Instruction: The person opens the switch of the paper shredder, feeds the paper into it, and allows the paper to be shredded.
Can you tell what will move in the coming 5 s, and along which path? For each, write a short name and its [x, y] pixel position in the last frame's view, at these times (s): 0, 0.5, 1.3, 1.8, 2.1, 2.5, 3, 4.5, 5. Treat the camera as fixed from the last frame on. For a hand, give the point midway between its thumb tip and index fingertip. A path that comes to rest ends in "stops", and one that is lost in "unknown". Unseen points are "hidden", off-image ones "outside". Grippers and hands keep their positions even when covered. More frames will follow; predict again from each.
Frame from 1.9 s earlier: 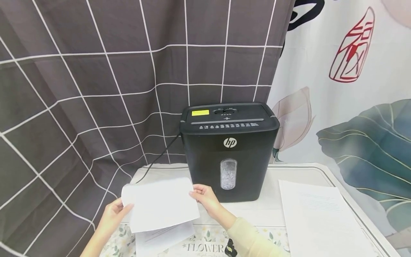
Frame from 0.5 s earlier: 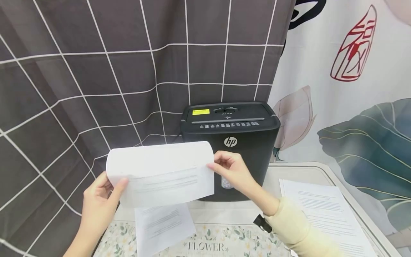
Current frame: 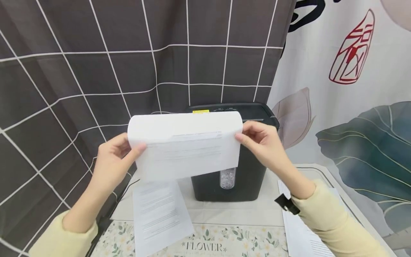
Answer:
printed white paper sheet: [186, 136] [209, 100] [227, 80] [226, 80] [228, 82] [228, 84] [228, 84] [227, 88] [228, 90]
left hand: [146, 142] [170, 111] [193, 94] [195, 99] [197, 102] [198, 104] [198, 106] [198, 110] [199, 114]
right hand: [239, 136] [262, 109] [269, 92] [267, 97] [268, 100] [268, 104] [266, 105] [263, 109] [265, 113]

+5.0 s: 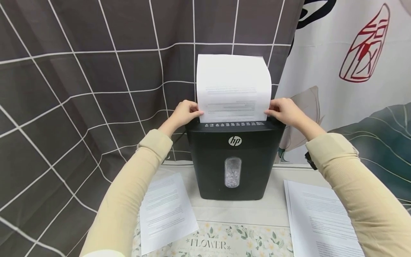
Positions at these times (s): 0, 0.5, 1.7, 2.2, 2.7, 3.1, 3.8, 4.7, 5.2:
printed white paper sheet: [234, 89] [234, 93] [234, 100] [234, 107] [234, 112] [234, 115] hidden hidden hidden
left hand: [204, 112] [204, 114] [204, 112] [204, 111] [204, 112] [204, 113] [199, 117] [183, 145] [167, 174]
right hand: [271, 112] [271, 113] [273, 112] [273, 111] [273, 111] [271, 112] [268, 112] [263, 124] [241, 160]

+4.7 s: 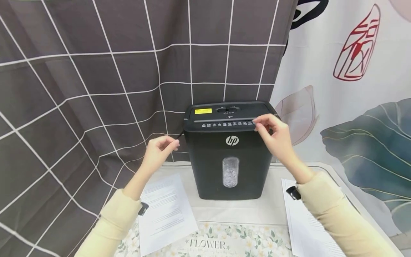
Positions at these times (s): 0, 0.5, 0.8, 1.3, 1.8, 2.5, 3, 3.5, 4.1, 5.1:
printed white paper sheet: [166, 211] [166, 211] [166, 211] [166, 211] [166, 211] [163, 213] [164, 212] [165, 210] [170, 209] [162, 192]
left hand: [180, 145] [164, 174] [160, 184] [152, 205] [142, 217] [142, 222] [144, 220] [147, 216] [149, 214] [140, 205]
right hand: [259, 123] [239, 159] [221, 176] [206, 202] [197, 206] [191, 210] [190, 212] unknown

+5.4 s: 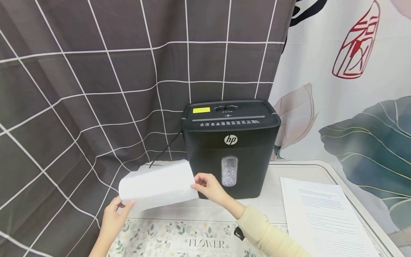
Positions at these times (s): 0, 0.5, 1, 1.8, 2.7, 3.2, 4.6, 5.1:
printed white paper sheet: [158, 185] [155, 171] [154, 157] [169, 109] [221, 56] [230, 58] [228, 71] [229, 75]
left hand: [133, 201] [129, 190] [125, 174] [133, 130] [190, 100] [198, 99] [199, 110] [198, 115]
right hand: [195, 187] [199, 172] [206, 155] [233, 123] [266, 95] [267, 94] [266, 105] [266, 110]

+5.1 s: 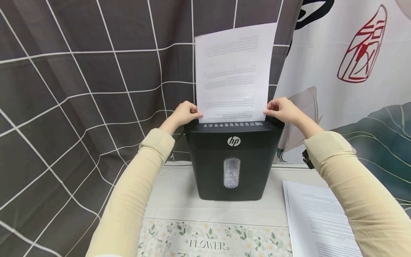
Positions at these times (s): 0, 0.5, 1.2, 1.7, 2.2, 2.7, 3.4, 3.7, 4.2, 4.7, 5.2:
printed white paper sheet: [234, 77] [232, 85] [233, 93] [233, 100] [233, 105] [232, 112] [232, 117] [232, 120] hidden hidden hidden
left hand: [202, 116] [202, 113] [202, 110] [202, 110] [202, 111] [203, 113] [203, 116] [204, 118] [205, 114] [217, 125] [241, 167]
right hand: [270, 112] [269, 111] [270, 108] [270, 108] [271, 109] [271, 110] [269, 113] [272, 110] [280, 110] [285, 118] [302, 149]

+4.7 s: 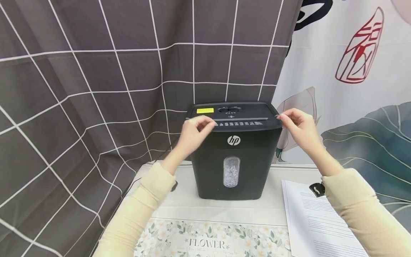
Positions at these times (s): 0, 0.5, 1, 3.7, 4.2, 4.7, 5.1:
printed white paper sheet: [318, 221] [318, 221] [318, 221] [308, 211] [301, 197] [294, 190] [282, 186]
left hand: [217, 124] [242, 166] [255, 193] [291, 221] [272, 203] [264, 200] [251, 196]
right hand: [285, 118] [301, 148] [312, 180] unknown

